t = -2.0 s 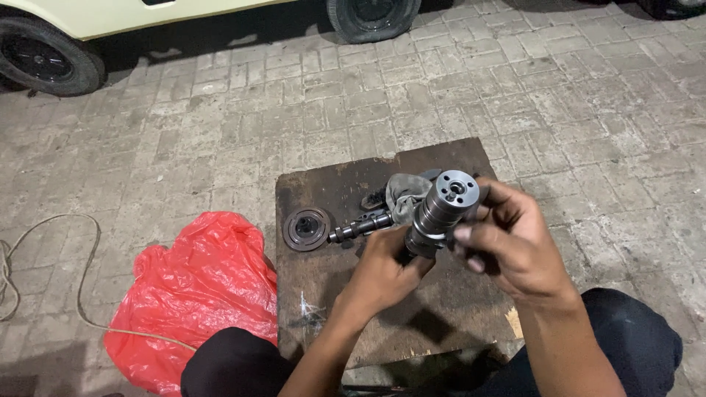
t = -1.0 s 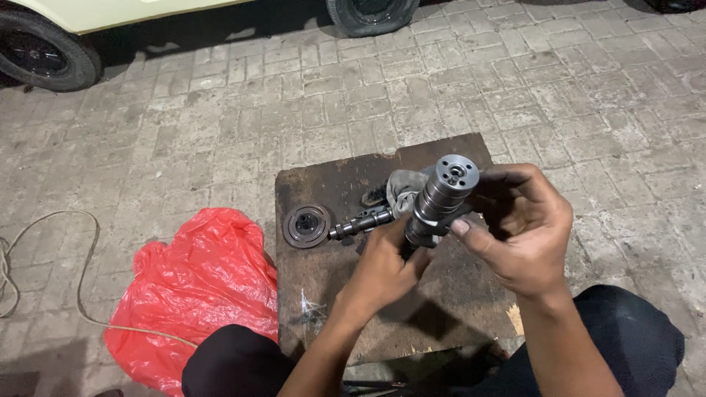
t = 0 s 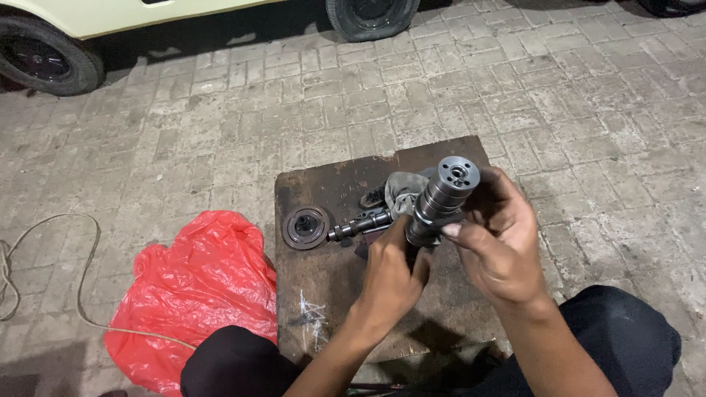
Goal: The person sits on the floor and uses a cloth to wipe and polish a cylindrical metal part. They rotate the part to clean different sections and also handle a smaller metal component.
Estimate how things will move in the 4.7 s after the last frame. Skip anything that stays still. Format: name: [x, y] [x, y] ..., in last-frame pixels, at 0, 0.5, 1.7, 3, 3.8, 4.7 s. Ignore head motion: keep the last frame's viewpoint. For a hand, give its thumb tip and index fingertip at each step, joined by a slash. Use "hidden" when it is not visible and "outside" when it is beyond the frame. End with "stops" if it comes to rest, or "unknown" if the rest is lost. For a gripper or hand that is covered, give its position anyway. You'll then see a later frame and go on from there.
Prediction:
steel camshaft with drilled cylindrical end: [432, 215] [421, 206] [429, 215] [445, 220] [443, 224] [447, 226]
small dark abrasive cloth: [470, 214] [454, 209] [466, 208] [488, 208] [501, 210] [503, 214]
left hand: [425, 250]/[422, 220] [418, 257]/[418, 228] [421, 249]/[415, 207] [437, 257]/[431, 230] [440, 260]/[434, 232] [440, 281]/[431, 278]
right hand: [448, 226]/[463, 180] [439, 220]/[446, 209] [441, 225]/[461, 198] [450, 228]/[464, 203] [485, 211]/[506, 205] [484, 226]/[496, 174]

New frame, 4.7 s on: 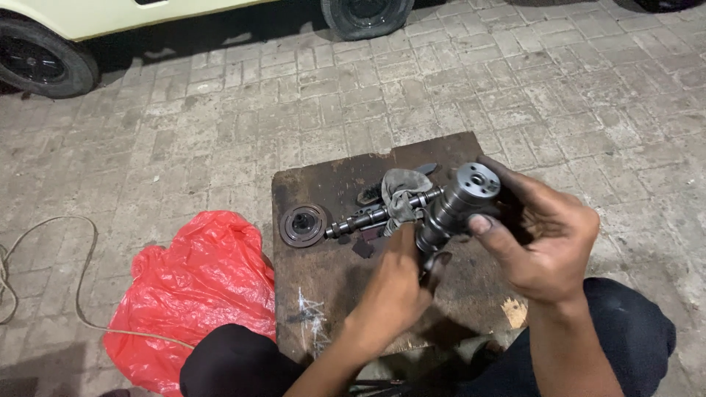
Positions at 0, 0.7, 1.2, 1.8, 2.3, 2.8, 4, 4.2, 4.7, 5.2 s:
steel camshaft with drilled cylindrical end: [443, 223] [429, 223] [432, 222] [377, 218] [330, 212] [339, 212] [360, 225] [336, 261] [274, 309] [272, 327]
small dark abrasive cloth: [496, 210] [480, 206] [481, 209] [467, 181] [399, 272] [387, 270] [397, 271] [403, 274] [394, 283] [398, 293]
left hand: [437, 277]/[428, 275] [436, 262]/[425, 213] [431, 273]/[429, 217] [403, 234]/[401, 218] [362, 197]/[356, 227] [375, 207]/[355, 232] [391, 234]/[376, 248] [383, 259]/[367, 269] [264, 296]/[283, 310] [263, 325]/[302, 330]
right hand: [478, 221]/[489, 170] [465, 216]/[475, 189] [461, 219]/[474, 185] [464, 182]/[473, 178] [400, 278]/[400, 275] [381, 288]/[380, 281] [391, 279]/[394, 274] [390, 284]/[394, 272] [391, 287]/[393, 279] [396, 307]/[396, 300]

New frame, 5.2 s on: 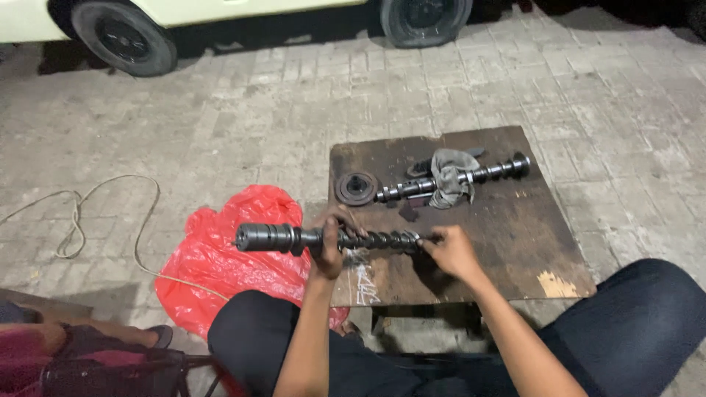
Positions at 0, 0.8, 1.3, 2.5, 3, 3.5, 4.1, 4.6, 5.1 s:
steel camshaft with drilled cylindrical end: [325, 238] [394, 182] [402, 183] [416, 175] [416, 177] [413, 178] [419, 175] [418, 176] [425, 175]
small dark abrasive cloth: [428, 238] [428, 250] [432, 250] [430, 250] [430, 249] [429, 261] [437, 256] stops
left hand: [330, 214]/[355, 232] [430, 173]/[419, 194] [438, 176]/[426, 202] [443, 169]/[433, 199] [444, 168]/[430, 195] [437, 172]/[429, 198] [439, 172]/[428, 201] [437, 172]/[422, 201] [439, 175]/[427, 204]
right hand: [425, 249]/[425, 245] [419, 251]/[421, 254] [425, 252]/[428, 251] [420, 256]/[425, 255] [425, 252]/[429, 253] [419, 265]/[428, 266] [429, 258]/[434, 259] stops

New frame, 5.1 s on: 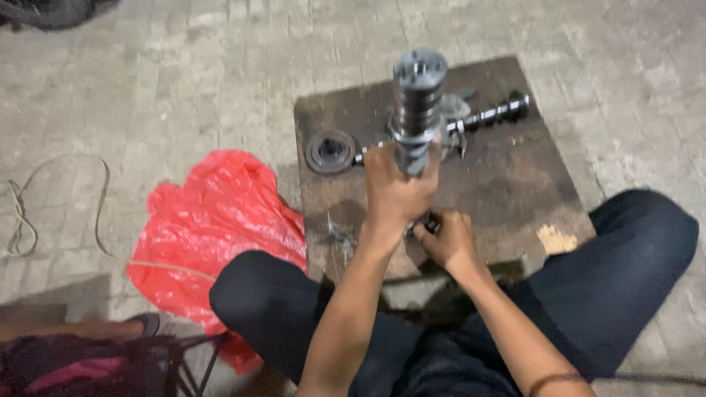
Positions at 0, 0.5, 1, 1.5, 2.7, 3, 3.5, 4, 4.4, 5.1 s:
steel camshaft with drilled cylindrical end: [415, 138] [419, 145] [423, 133] [418, 160] [410, 148] [383, 148] [393, 150] [391, 134] [391, 137] [400, 147]
small dark abrasive cloth: [428, 224] [426, 231] [427, 229] [434, 239] [423, 237] [421, 230] [421, 234] [417, 220] stops
left hand: [433, 137]/[419, 175] [436, 143]/[419, 180] [439, 136]/[423, 173] [436, 160]/[428, 181] [446, 171]/[447, 159] [437, 159]/[433, 162] [430, 134]/[425, 167] [432, 119]/[420, 156] [434, 122]/[418, 156] [444, 145]/[422, 158]
right hand: [421, 227]/[426, 227] [415, 239]/[426, 240] [417, 231]/[430, 236] [426, 242]/[429, 243] [409, 242]/[413, 245] [409, 235]/[415, 230] [408, 241]/[412, 237] [409, 229]/[414, 219] [403, 230]/[405, 222] [403, 221]/[405, 219]

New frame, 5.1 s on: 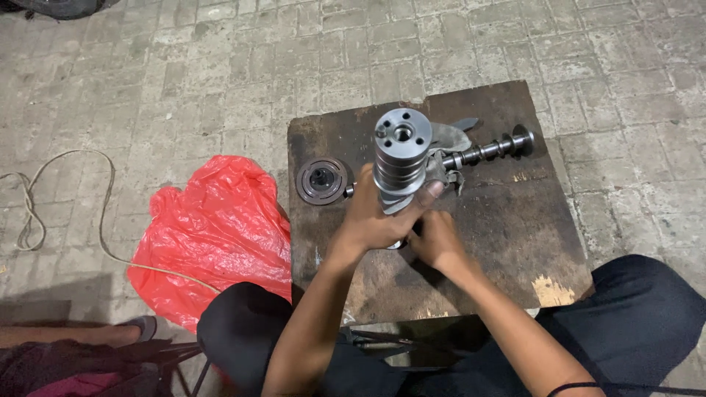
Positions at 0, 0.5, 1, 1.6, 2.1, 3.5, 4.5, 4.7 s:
steel camshaft with drilled cylindrical end: [398, 179] [404, 180] [403, 182] [415, 174] [398, 173] stops
left hand: [438, 182]/[418, 190] [443, 182]/[412, 205] [445, 183]/[413, 208] [449, 177]/[421, 195] [441, 174]/[419, 187] [441, 171]/[407, 192] [438, 177]/[407, 202] [436, 177]/[407, 202]
right hand: [406, 230]/[408, 228] [409, 234]/[411, 229] [413, 246]/[414, 237] [416, 227]/[419, 234] [412, 229]/[419, 236] [412, 230]/[417, 227] [410, 236]/[415, 235] [410, 242]/[415, 241]

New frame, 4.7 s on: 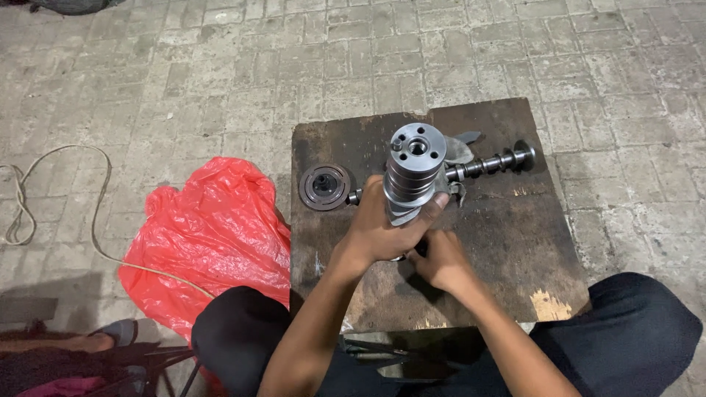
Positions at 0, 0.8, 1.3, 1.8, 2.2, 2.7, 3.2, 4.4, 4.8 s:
steel camshaft with drilled cylindrical end: [408, 187] [410, 188] [432, 213] [420, 204] [406, 193] [403, 190] [401, 183] stops
small dark abrasive cloth: [420, 247] [443, 247] [451, 261] [452, 253] [433, 238] [423, 242] [414, 250] stops
left hand: [443, 194]/[414, 216] [444, 197]/[413, 222] [453, 234]/[432, 237] [462, 240]/[452, 216] [449, 207]/[447, 215] [443, 202]/[441, 206] [439, 198]/[437, 197] [436, 190]/[437, 200] [445, 187]/[426, 213]
right hand: [410, 255]/[415, 254] [442, 223]/[442, 262] [462, 228]/[418, 267] [448, 224]/[428, 251] [416, 245]/[425, 231] [409, 242]/[407, 237] [409, 252]/[406, 252] [408, 242]/[407, 238] [411, 240]/[409, 239]

